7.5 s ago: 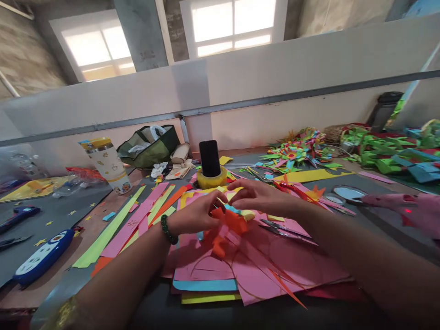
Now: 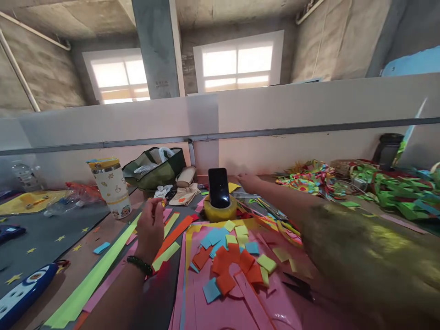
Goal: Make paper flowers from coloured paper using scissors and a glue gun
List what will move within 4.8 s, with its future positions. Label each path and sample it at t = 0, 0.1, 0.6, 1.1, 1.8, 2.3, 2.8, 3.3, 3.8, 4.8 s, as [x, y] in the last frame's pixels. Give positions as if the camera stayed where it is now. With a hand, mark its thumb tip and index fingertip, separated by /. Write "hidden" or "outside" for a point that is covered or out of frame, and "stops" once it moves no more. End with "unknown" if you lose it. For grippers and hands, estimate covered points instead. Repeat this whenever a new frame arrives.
yellow paper strip: [233, 187] [233, 187] [247, 171] [275, 255] [254, 238] [255, 273] [253, 266] [254, 270] [256, 272] [259, 263]
left hand: [160, 203]/[162, 201] [163, 204]/[166, 201] [176, 207]/[179, 211] [273, 247]/[264, 251] [248, 244]/[251, 240] [264, 262]/[263, 283] [259, 256]/[259, 278] [262, 264]/[261, 281] [265, 272]/[259, 283] [256, 259]/[254, 272]
right hand: [236, 189]/[235, 183] [233, 190]/[231, 184] [242, 176]/[243, 174] [274, 259]/[288, 255] [274, 236]/[256, 226] [273, 263]/[253, 256] [264, 255]/[262, 248] [267, 259]/[264, 251] [268, 263]/[267, 256] [257, 256]/[256, 260]

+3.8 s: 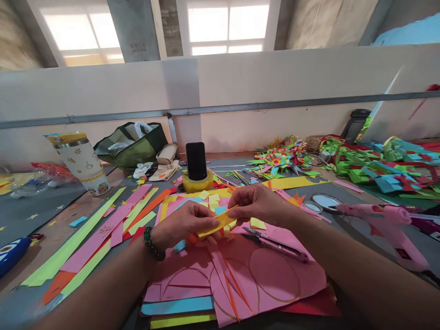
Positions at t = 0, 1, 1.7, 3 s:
yellow paper strip: [217, 224] [221, 217] [221, 197] [196, 191]
left hand: [223, 222]/[220, 232] [219, 214]/[217, 225] [209, 197]/[203, 205] [201, 197]/[204, 196]
right hand: [227, 216]/[229, 211] [220, 212]/[220, 216] [235, 191]/[240, 197] [296, 201]/[294, 207]

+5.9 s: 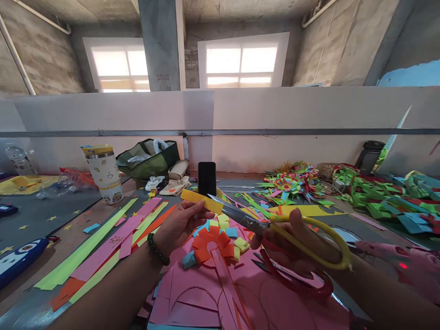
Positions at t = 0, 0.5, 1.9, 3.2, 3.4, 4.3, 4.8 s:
yellow paper strip: [202, 201] [202, 201] [208, 209] [214, 218] [215, 220] [215, 220] [214, 216]
large scissors with yellow and red handles: [268, 233] [266, 235] [263, 238] [259, 241] [258, 240] [276, 221] [283, 224]
left hand: [206, 201]/[204, 206] [205, 201]/[203, 206] [212, 212]/[215, 215] [218, 221]/[224, 226] [219, 225]/[225, 228] [222, 224]/[223, 227] [224, 219]/[221, 221]
right hand: [293, 210]/[258, 249] [292, 211]/[253, 247] [287, 212]/[256, 258] [277, 214]/[251, 266] [272, 214]/[251, 265] [264, 216]/[267, 216] unknown

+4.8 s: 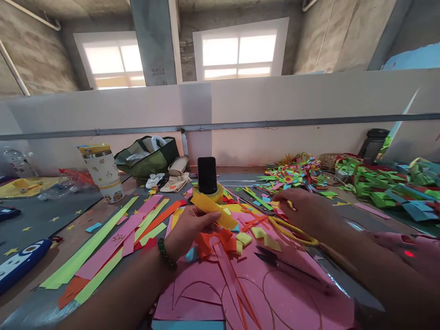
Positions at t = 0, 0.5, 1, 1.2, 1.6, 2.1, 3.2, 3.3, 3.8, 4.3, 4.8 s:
yellow paper strip: [215, 211] [243, 205] [241, 213] [237, 234] [230, 260] [240, 248] [241, 243] stops
yellow paper strip: hidden [198, 200] [182, 215] stops
large scissors with yellow and red handles: [288, 218] [301, 224] stops
left hand: [225, 214]/[223, 216] [214, 207]/[212, 212] [178, 198]/[171, 201] [222, 222]/[219, 200] [229, 223]/[231, 231] [242, 246]/[232, 245] [243, 240]/[241, 266] [243, 239]/[240, 265] [253, 245]/[244, 262] [242, 248]/[238, 268] [241, 253]/[234, 271]

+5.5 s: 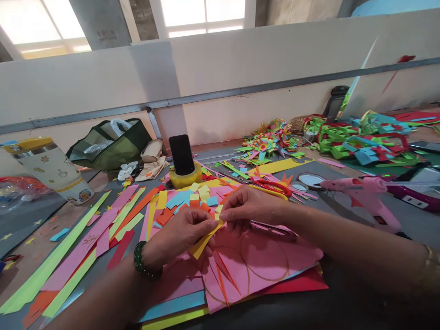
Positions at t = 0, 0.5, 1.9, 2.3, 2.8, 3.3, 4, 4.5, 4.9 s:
yellow paper strip: [208, 238] [220, 216] [219, 214] [219, 223] [220, 226] [216, 220] [217, 223] stops
left hand: [227, 218]/[216, 234] [219, 219]/[218, 234] [219, 218]/[206, 226] [224, 220]/[214, 230] [228, 224]/[218, 244] [226, 226]/[219, 241] [220, 229]/[218, 239] [222, 221]/[220, 240] [227, 221]/[219, 241]
right hand: [217, 217]/[223, 224] [224, 208]/[230, 215] [228, 206]/[235, 212] [219, 220]/[226, 225] [218, 228]/[224, 235] [220, 219]/[224, 226] [221, 226]/[226, 232] [221, 222]/[225, 230] [221, 227]/[227, 233]

